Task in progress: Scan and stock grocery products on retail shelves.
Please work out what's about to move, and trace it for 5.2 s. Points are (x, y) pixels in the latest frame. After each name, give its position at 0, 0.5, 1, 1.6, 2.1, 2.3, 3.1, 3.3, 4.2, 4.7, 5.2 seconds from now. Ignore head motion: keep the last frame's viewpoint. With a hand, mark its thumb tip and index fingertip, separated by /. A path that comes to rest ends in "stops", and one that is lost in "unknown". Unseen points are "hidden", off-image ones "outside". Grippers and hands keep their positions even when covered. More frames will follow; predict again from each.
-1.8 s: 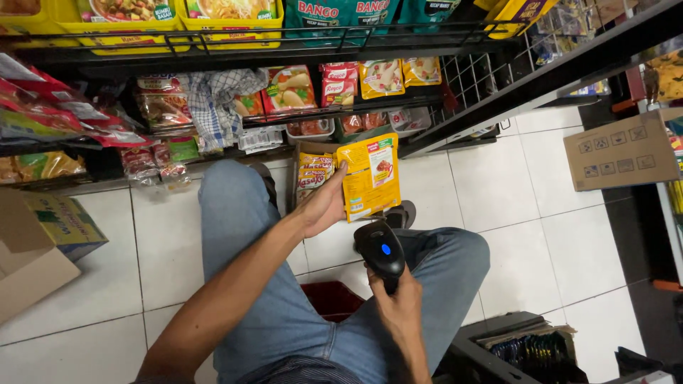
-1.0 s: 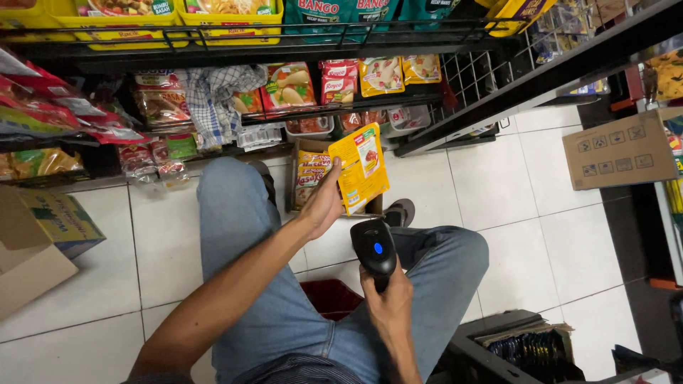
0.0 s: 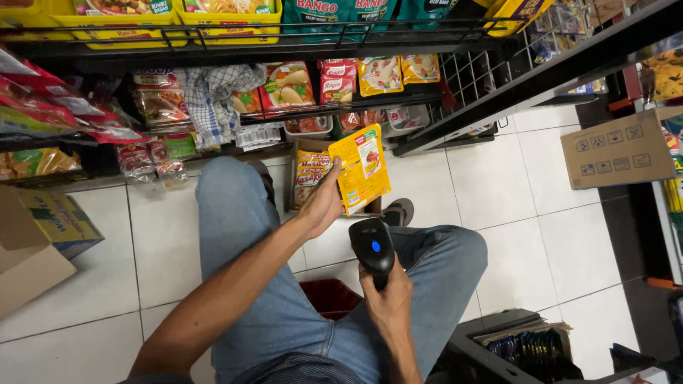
black handheld barcode scanner: (374, 252) (374, 251) (399, 252) (457, 284) (467, 289) stops
yellow Masako seasoning packet: (360, 170) (361, 171) (362, 171) (367, 192) (351, 209) (361, 213) (429, 108) (432, 91) (388, 93) (396, 84) (396, 84)
left hand: (336, 160)/(358, 158) (335, 159)/(361, 159) (333, 157)/(359, 157) (344, 169)/(359, 169) (362, 195)/(381, 200) (356, 189)/(383, 195) (356, 166)/(379, 178) (348, 173)/(367, 181) (355, 183)/(367, 190) (357, 191)/(364, 196) (350, 206)/(345, 209)
right hand: (366, 268)/(372, 255) (366, 267)/(372, 253) (393, 273)/(407, 260) (439, 301)/(478, 275) (364, 239)/(368, 229) (375, 228)/(371, 223) (440, 117)/(431, 116) (437, 101)/(434, 96) (398, 94)/(412, 87) (411, 95)/(430, 80) (419, 191)/(425, 186)

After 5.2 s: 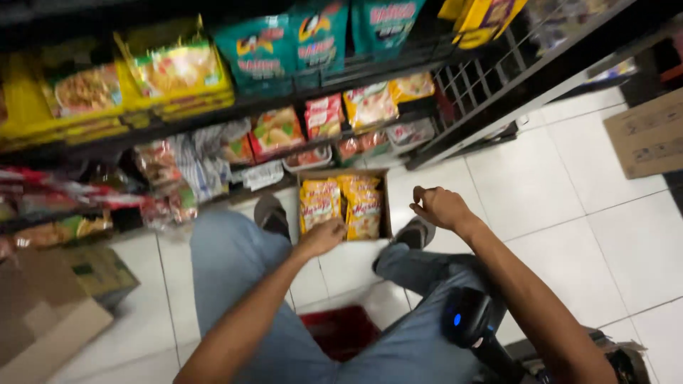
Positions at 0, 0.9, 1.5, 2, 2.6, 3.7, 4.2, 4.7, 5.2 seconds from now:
yellow Masako seasoning packet: (320, 210) (320, 210) (324, 203) (348, 196) (296, 242) (347, 248) (351, 251) (341, 219) (334, 211)
left hand: (347, 229)/(345, 232) (323, 207)/(324, 188) (329, 208)/(335, 200) (340, 198)/(346, 193) (293, 206)/(299, 209) (334, 233)/(349, 234) (338, 232)/(355, 236) (312, 207)/(334, 204) (300, 200)/(335, 199)
right hand: (413, 207)/(420, 200) (402, 201)/(406, 197) (405, 198)/(410, 193) (441, 183)/(441, 183) (321, 286)/(310, 272) (392, 245)/(383, 246) (392, 243)/(374, 236) (372, 248)/(362, 262) (391, 283)/(390, 268)

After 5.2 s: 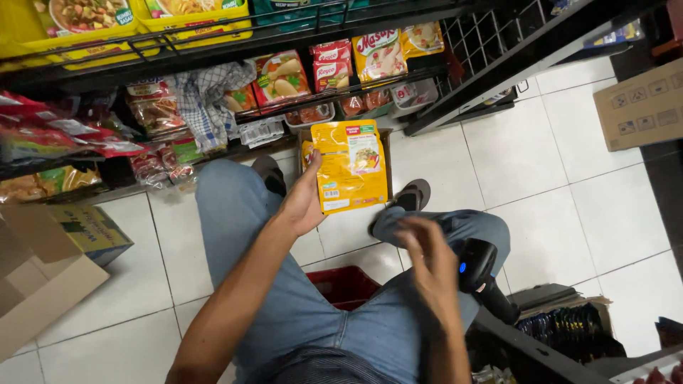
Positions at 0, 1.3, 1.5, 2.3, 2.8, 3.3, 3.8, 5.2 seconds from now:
black handheld barcode scanner: (478, 273) (370, 244) (373, 246) (374, 247) (372, 247) (371, 246) (371, 245) (454, 274)
yellow Masako seasoning packet: (349, 166) (352, 159) (352, 159) (352, 159) (352, 159) (352, 159) (352, 160) (383, 197)
left hand: (316, 153)/(349, 155) (289, 149)/(346, 146) (289, 149)/(349, 147) (287, 150)/(347, 148) (286, 150)/(345, 146) (287, 149)/(346, 146) (287, 149)/(346, 146) (394, 197)/(400, 214)
right hand: (408, 235)/(406, 221) (355, 268)/(359, 258) (358, 273)/(359, 266) (359, 272)/(359, 266) (357, 272)/(359, 267) (357, 273)/(357, 269) (356, 271)/(357, 268) (471, 250)/(480, 203)

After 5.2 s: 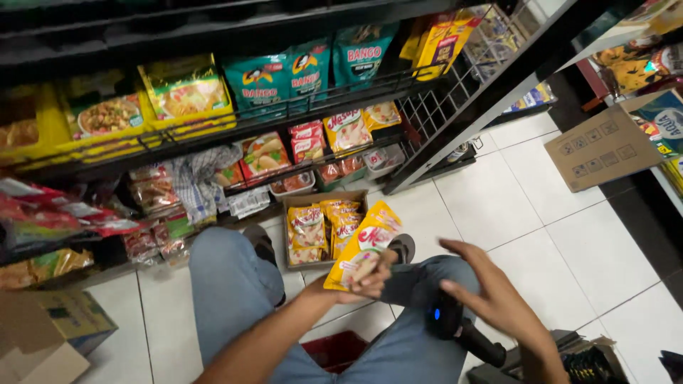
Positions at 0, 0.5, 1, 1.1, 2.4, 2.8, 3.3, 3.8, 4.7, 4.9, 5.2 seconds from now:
yellow Masako seasoning packet: (363, 247) (376, 197) (360, 143) (359, 146) (359, 146) (361, 143) (356, 145) stops
left hand: (373, 246)/(380, 261) (351, 227)/(360, 227) (303, 183)/(315, 185) (304, 182)/(316, 184) (344, 155)/(338, 154) (344, 149)/(344, 145) (342, 149)/(338, 146) (336, 144)/(329, 138) (339, 147)/(331, 142) (341, 151)/(334, 138) (339, 150)/(332, 146)
right hand: (442, 285)/(444, 242) (396, 183)/(394, 174) (378, 131)/(384, 131) (377, 131)/(379, 123) (375, 137)/(378, 128) (379, 133)/(383, 129) (369, 144)/(374, 137) (369, 143)/(373, 137) (362, 145)/(371, 141) (366, 148)/(373, 139) (368, 144)/(380, 142)

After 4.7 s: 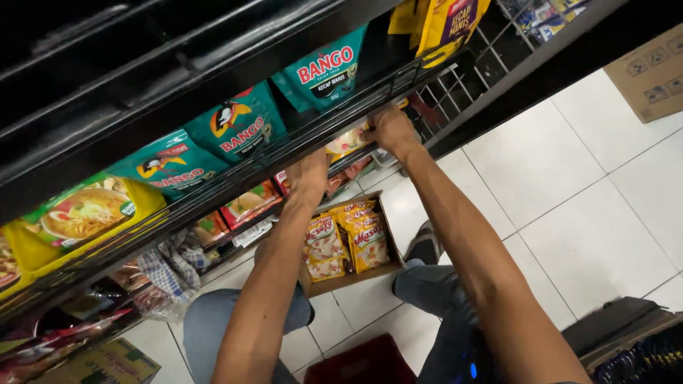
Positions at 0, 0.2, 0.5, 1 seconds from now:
left hand: (330, 153)/(318, 148) (333, 159)/(320, 143) (328, 162)/(319, 157) (332, 261)/(327, 256)
right hand: (359, 139)/(371, 129) (365, 142)/(373, 126) (367, 139)/(382, 131) (429, 238)/(430, 231)

